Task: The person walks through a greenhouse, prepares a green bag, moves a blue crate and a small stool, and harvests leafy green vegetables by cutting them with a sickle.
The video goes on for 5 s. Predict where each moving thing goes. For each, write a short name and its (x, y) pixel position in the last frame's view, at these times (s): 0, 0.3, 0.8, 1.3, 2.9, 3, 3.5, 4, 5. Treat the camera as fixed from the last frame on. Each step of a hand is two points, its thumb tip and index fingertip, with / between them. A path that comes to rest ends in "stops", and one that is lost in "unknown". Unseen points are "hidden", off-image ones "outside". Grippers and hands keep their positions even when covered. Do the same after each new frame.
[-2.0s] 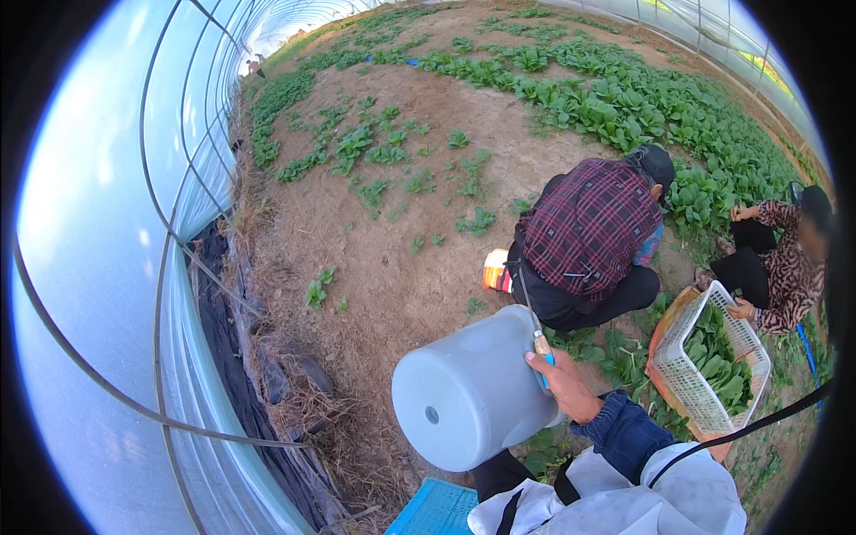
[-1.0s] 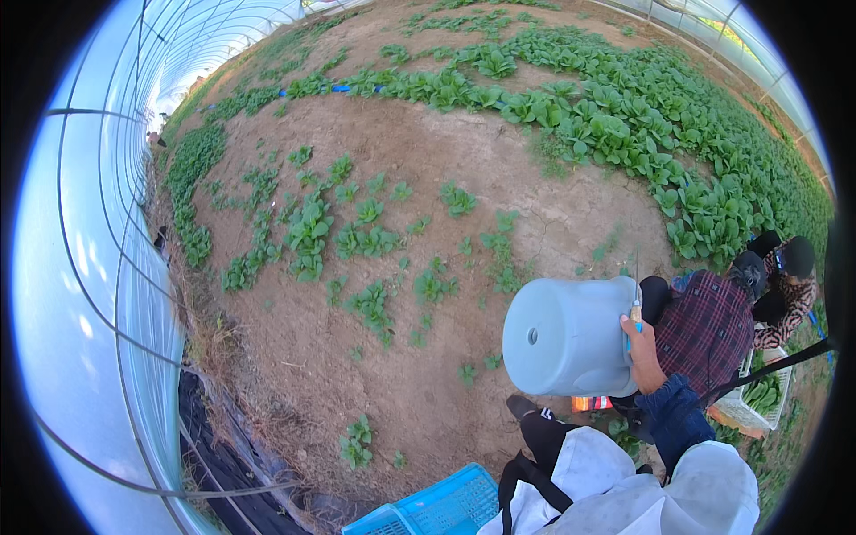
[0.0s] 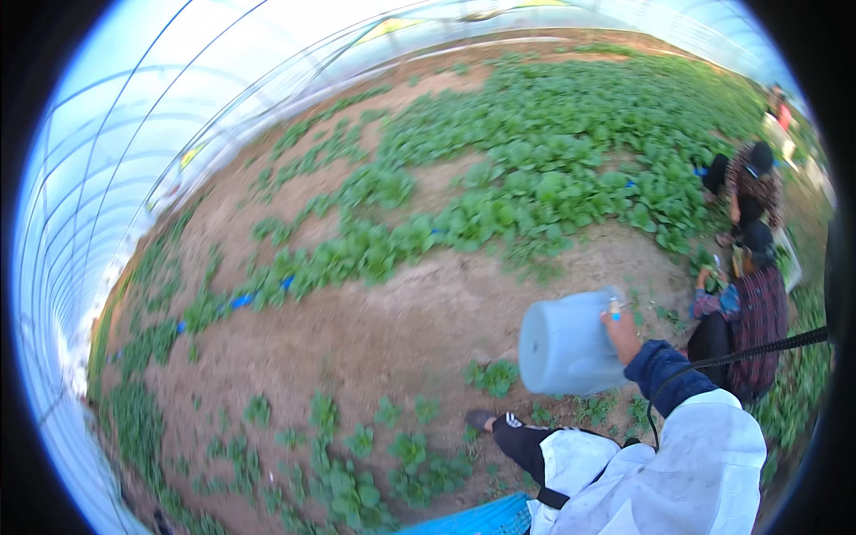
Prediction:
blue plastic crate: (475, 520) (417, 468) (335, 370) (306, 356) (190, 354) (179, 356) (160, 348) (164, 363) (161, 417)
small grey-blue plastic stool: (572, 344) (491, 305) (420, 262) (391, 252) (303, 265) (286, 262) (235, 259) (216, 262) (161, 331)
small sickle with blue and wood handle: (614, 304) (531, 274) (462, 235) (425, 223) (312, 235) (293, 234) (237, 235) (213, 239) (159, 314)
left hand: outside (389, 448)/(383, 450) (315, 378)/(314, 383) (268, 374)/(269, 384) (198, 348)/(199, 354) (189, 347)/(191, 353) (162, 346)/(162, 349) (166, 356)/(169, 359) (162, 414)/(162, 418)
right hand: (606, 313)/(609, 322) (515, 286)/(519, 298) (442, 248)/(448, 261) (413, 235)/(419, 247) (303, 246)/(315, 249) (285, 242)/(296, 242) (233, 241)/(240, 241) (209, 244)/(217, 242) (159, 319)/(161, 319)

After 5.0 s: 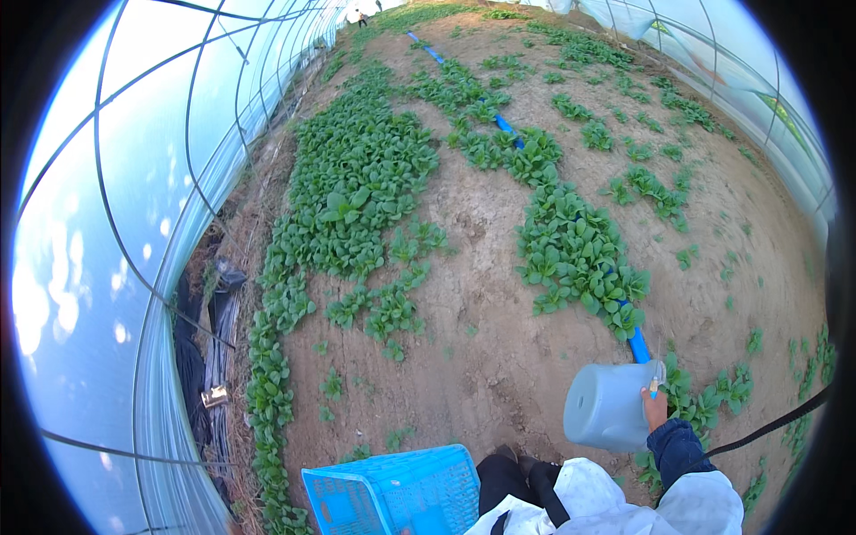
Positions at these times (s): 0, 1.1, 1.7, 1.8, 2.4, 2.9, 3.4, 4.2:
blue plastic crate: (392, 495) (400, 382) (463, 316) (477, 297) (514, 249) (542, 214) (613, 140) (614, 105)
small grey-blue plastic stool: (613, 405) (647, 424) (663, 437) (664, 441) (683, 445) (719, 309) (726, 221) (720, 192)
small sickle with blue and wood handle: (655, 379) (692, 424) (703, 446) (701, 451) (723, 461) (749, 313) (751, 223) (741, 191)
left hand: outside/(396, 531) (422, 414)/(414, 425) (480, 343)/(475, 357) (487, 329)/(483, 337) (526, 279)/(522, 283) (563, 245)/(552, 244) (624, 153)/(623, 156) (635, 115)/(629, 121)
right hand: (643, 390)/(645, 397) (679, 418)/(679, 429) (691, 439)/(684, 454) (691, 441)/(684, 458) (711, 453)/(716, 465) (739, 306)/(737, 320) (744, 219)/(744, 230) (733, 186)/(740, 197)

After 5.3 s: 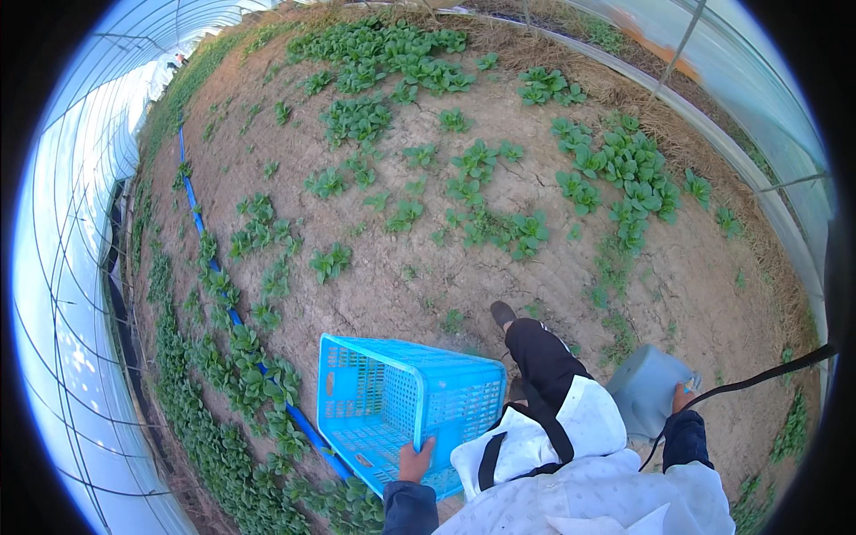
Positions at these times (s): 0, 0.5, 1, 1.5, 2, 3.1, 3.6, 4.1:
blue plastic crate: (408, 408) (331, 335) (266, 258) (263, 256) (247, 221) (211, 149) (192, 112) (199, 106)
small grey-blue plastic stool: (650, 391) (587, 242) (491, 159) (424, 147) (355, 115) (308, 91) (262, 69) (266, 66)
small sickle with blue and wood handle: (694, 381) (624, 211) (518, 125) (447, 110) (369, 88) (317, 70) (268, 56) (272, 51)
left hand: (430, 441)/(429, 451) (359, 348)/(365, 363) (276, 266)/(277, 275) (273, 261)/(275, 270) (255, 226)/(255, 237) (214, 146)/(213, 154) (192, 112)/(191, 113) (200, 105)/(199, 106)
right hand: (678, 381)/(687, 390) (610, 219)/(622, 228) (506, 136)/(517, 142) (434, 120)/(450, 122) (362, 96)/(372, 96) (312, 76)/(319, 75) (264, 60)/(269, 61) (268, 56)/(273, 55)

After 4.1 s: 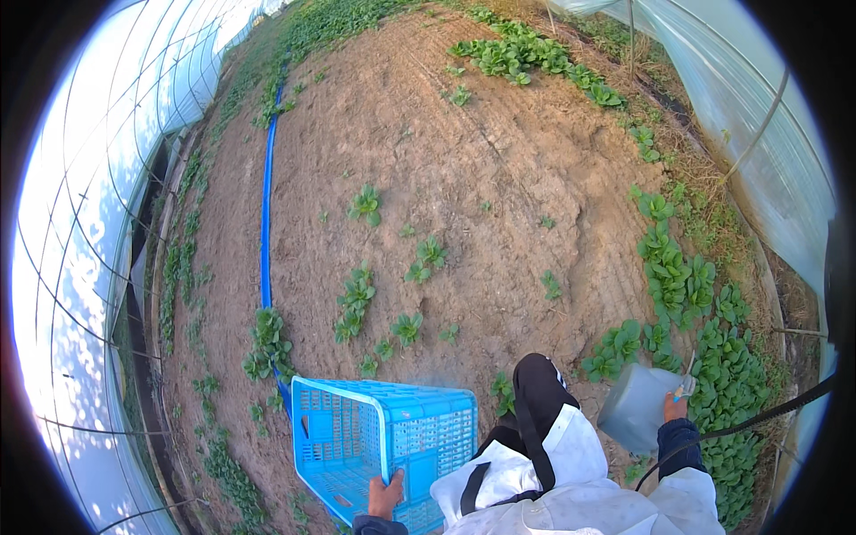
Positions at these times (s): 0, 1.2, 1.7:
blue plastic crate: (383, 445) (334, 148) (328, 80)
small grey-blue plastic stool: (642, 408) (522, 136) (481, 75)
small sickle with blue and wood handle: (683, 384) (549, 117) (501, 60)
left hand: (401, 472)/(400, 483) (333, 160)/(334, 165) (339, 82)/(338, 84)
right hand: (668, 392)/(675, 399) (537, 120)/(545, 129) (493, 62)/(501, 67)

